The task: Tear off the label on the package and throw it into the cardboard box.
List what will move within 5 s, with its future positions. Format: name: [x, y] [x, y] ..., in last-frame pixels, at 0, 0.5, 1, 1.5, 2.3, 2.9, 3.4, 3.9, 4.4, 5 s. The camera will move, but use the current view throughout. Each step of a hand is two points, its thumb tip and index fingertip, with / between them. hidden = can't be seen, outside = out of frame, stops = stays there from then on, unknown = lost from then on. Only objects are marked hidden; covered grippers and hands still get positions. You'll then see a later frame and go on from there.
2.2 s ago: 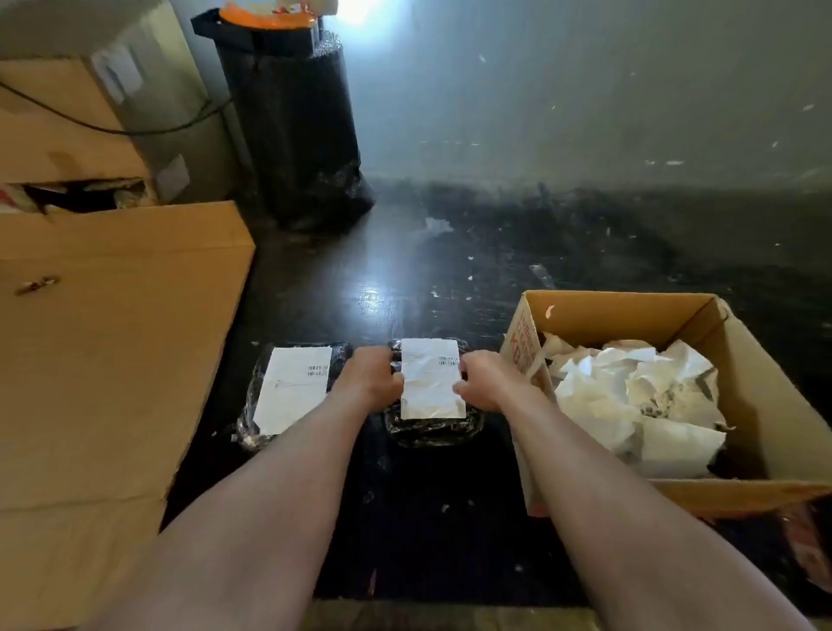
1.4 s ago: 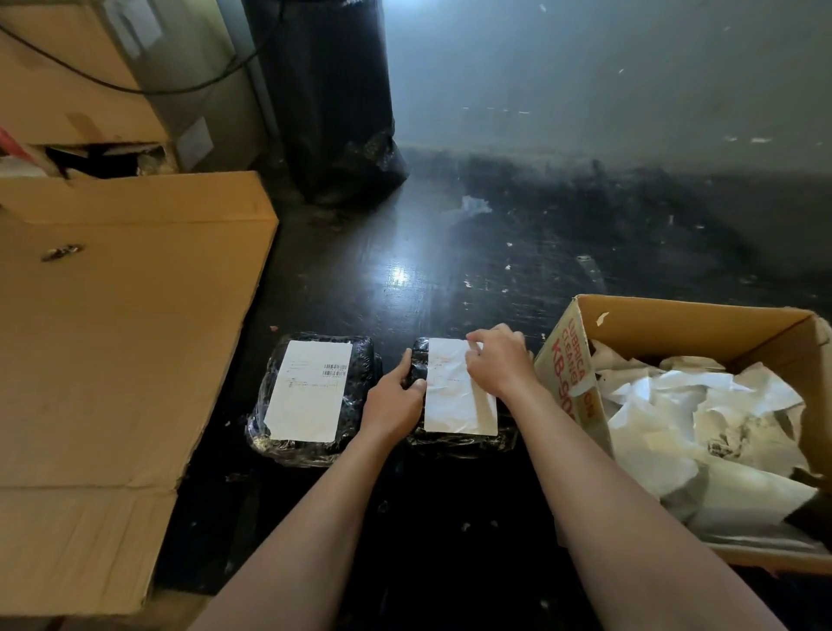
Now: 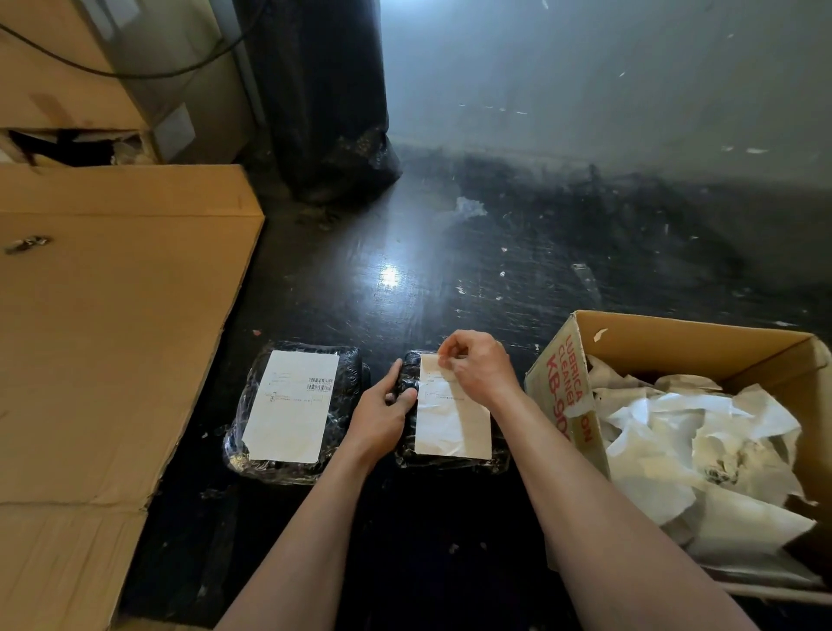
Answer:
white shipping label: [451, 410] [451, 412] [445, 417] [444, 420] [445, 422] [448, 422] [445, 424] [450, 428] [459, 420] [456, 431]
right hand: [441, 360]/[438, 359] [445, 363]/[439, 366] [442, 371]/[438, 373] [439, 376]/[436, 379] [445, 380]/[446, 383] [451, 377]/[450, 381] [449, 388]/[445, 387] [455, 388]/[454, 387] [460, 369]/[455, 355] [467, 392]/[461, 390]

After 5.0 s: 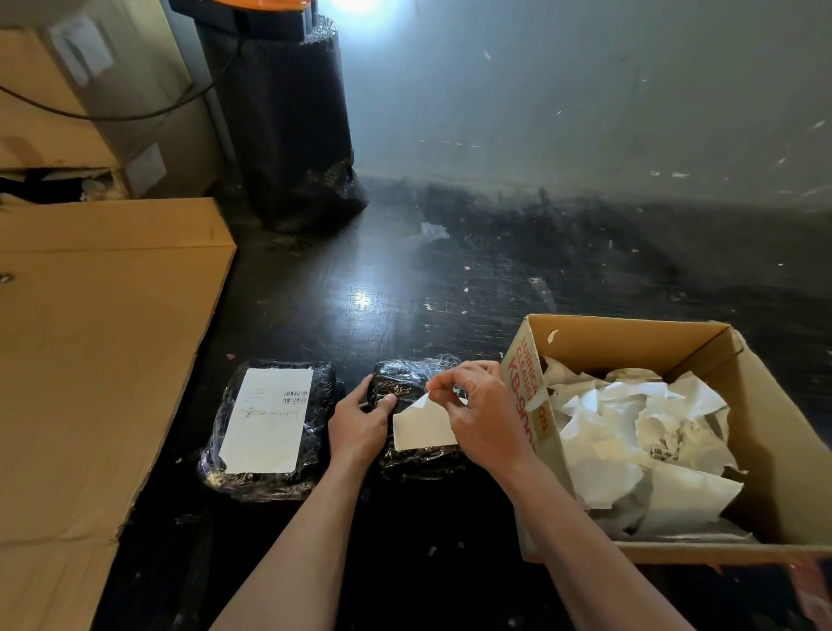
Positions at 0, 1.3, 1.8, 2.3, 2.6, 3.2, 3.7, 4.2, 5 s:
white shipping label: [424, 424] [425, 424] [425, 429] [434, 429] [434, 423] [436, 426] [440, 421] [452, 375] [586, 387]
left hand: [394, 394]/[371, 373] [395, 405]/[368, 384] [395, 403]/[370, 382] [401, 403]/[372, 383] [397, 408]/[368, 388] [401, 414]/[371, 390] [400, 409]/[372, 386] [402, 413]/[374, 385] [467, 363]/[448, 328]
right hand: [433, 390]/[427, 388] [429, 387]/[424, 387] [431, 401]/[426, 399] [442, 400]/[439, 396] [436, 389]/[436, 381] [444, 393]/[439, 389] [446, 389]/[441, 386] [462, 329]/[464, 298] [625, 327]/[614, 322]

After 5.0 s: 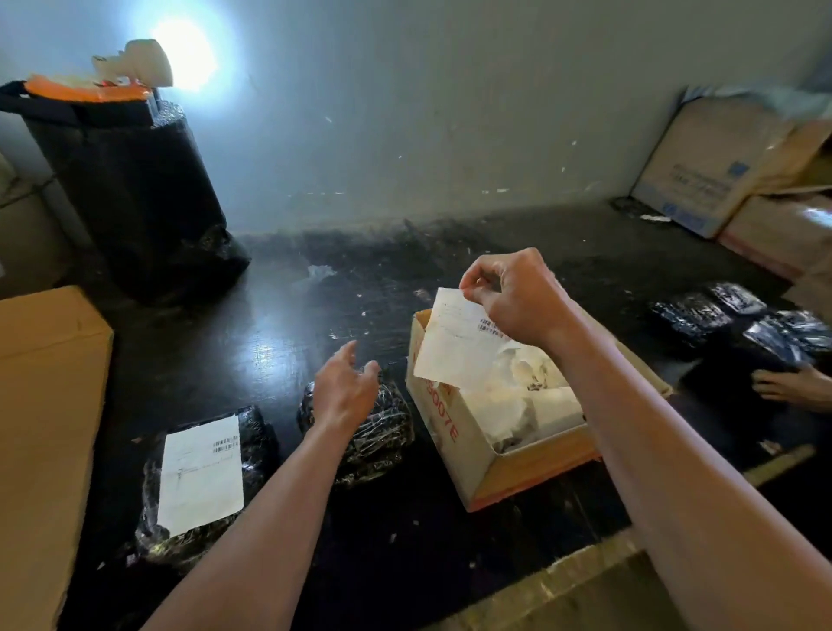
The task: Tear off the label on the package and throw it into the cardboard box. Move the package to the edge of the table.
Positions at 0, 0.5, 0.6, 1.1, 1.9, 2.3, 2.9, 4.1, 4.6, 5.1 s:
white shipping label: [459, 341] [524, 333] [523, 338] [540, 352] [543, 338] [542, 330] [539, 319] stops
black plastic-wrapped package: [363, 429] [363, 429] [363, 429] [363, 429] [363, 429] [363, 429] [362, 424] [369, 482] [385, 573] [391, 557]
left hand: [375, 359]/[353, 338] [463, 369]/[436, 340] [459, 365]/[432, 340] [462, 361]/[438, 339] [446, 362]/[429, 343] [445, 360]/[426, 349] [339, 411]/[327, 415] [331, 505]/[305, 483] [348, 618]/[328, 586] [356, 593]/[331, 562]
right hand: [467, 290]/[460, 289] [551, 295]/[550, 290] [554, 302]/[555, 291] [569, 316]/[569, 313] [569, 305]/[559, 298] [513, 321]/[508, 315] [379, 393]/[388, 386] [400, 488]/[417, 443] [428, 584]/[434, 527] [432, 566]/[436, 515]

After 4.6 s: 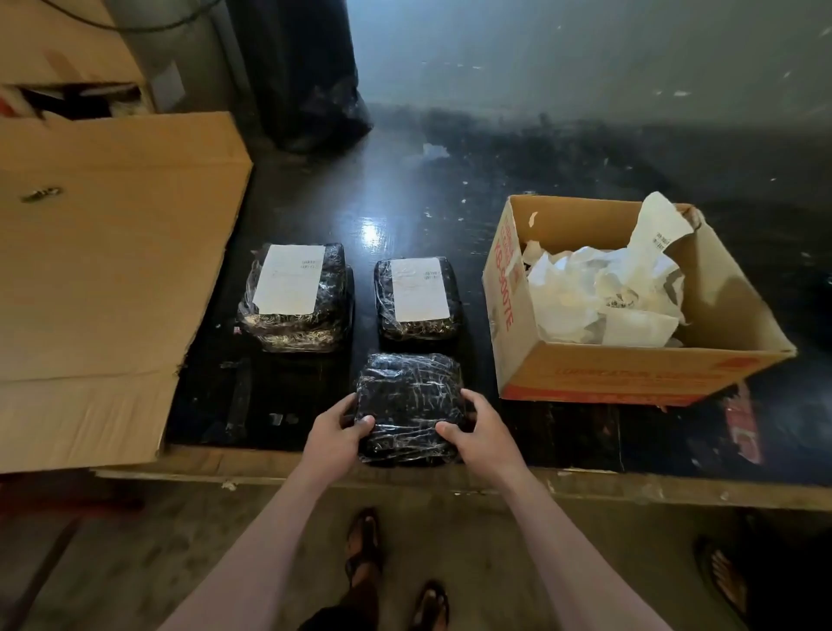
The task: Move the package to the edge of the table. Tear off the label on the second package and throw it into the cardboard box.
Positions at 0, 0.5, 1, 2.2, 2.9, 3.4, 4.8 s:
left hand: [369, 421]/[361, 396] [381, 409]/[369, 383] [382, 330]/[372, 317] [391, 299]/[386, 281] [390, 288]/[383, 271] [389, 288]/[383, 273] [392, 277]/[384, 258]
right hand: [438, 422]/[461, 388] [448, 415]/[467, 383] [437, 330]/[452, 310] [426, 260]/[417, 260] [418, 255]/[413, 258] [423, 263]/[414, 263] [417, 263]/[415, 260]

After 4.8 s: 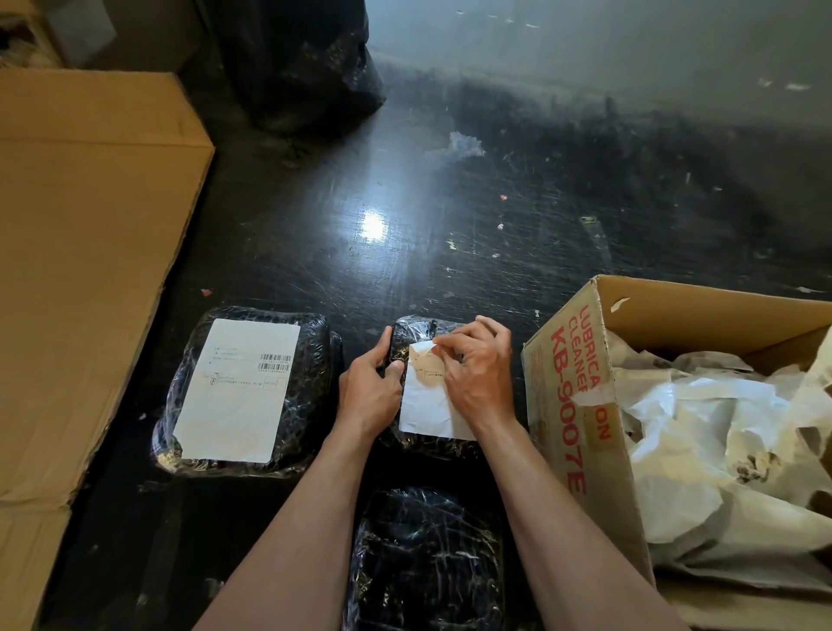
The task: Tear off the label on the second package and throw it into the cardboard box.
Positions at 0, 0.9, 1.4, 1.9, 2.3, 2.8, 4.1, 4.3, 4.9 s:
white shipping label: [433, 393] [436, 398] [444, 396] [437, 397] [434, 398] [437, 405] [441, 414] stops
left hand: [398, 360]/[389, 326] [402, 358]/[395, 321] [406, 377]/[398, 329] [406, 376]/[396, 330] [407, 376]/[396, 332] [408, 375]/[396, 333] [408, 374]/[396, 333] [416, 370]/[405, 330] [419, 370]/[401, 334]
right hand: [437, 345]/[435, 341] [441, 353]/[440, 347] [450, 342]/[445, 337] [444, 356]/[439, 351] [445, 362]/[444, 356] [449, 371]/[446, 365] [441, 394]/[444, 393] [456, 383]/[457, 382] [453, 392]/[451, 394]

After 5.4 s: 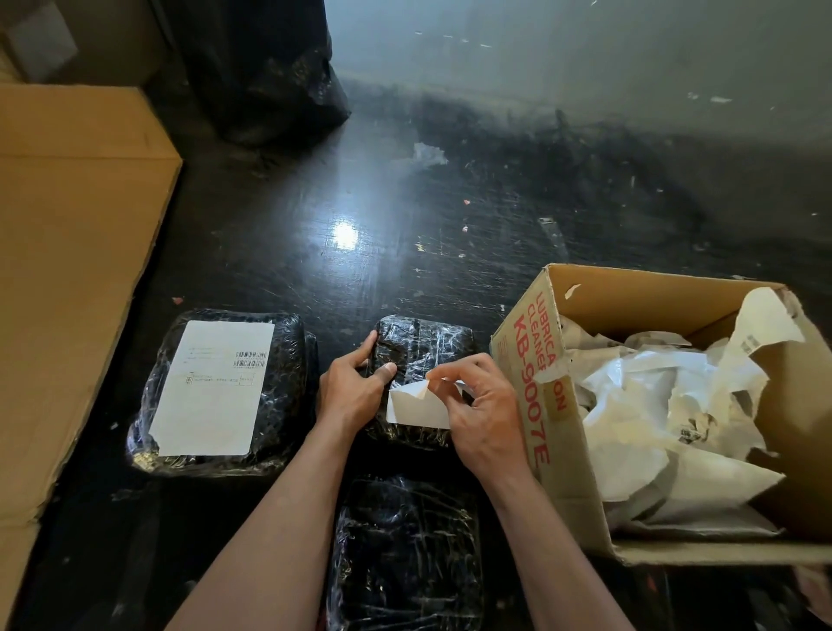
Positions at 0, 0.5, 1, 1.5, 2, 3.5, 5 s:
white shipping label: [419, 405] [422, 394] [426, 390] [422, 399] [417, 411] [428, 424] [742, 410]
left hand: [394, 362]/[374, 330] [396, 365]/[376, 331] [397, 364]/[377, 330] [396, 361]/[373, 331] [397, 359]/[374, 328] [399, 362]/[373, 334] [486, 347]/[464, 307]
right hand: [431, 382]/[426, 379] [436, 364]/[424, 349] [440, 350]/[436, 336] [443, 380]/[433, 377] [435, 401]/[427, 400] [452, 410]/[444, 405] outside

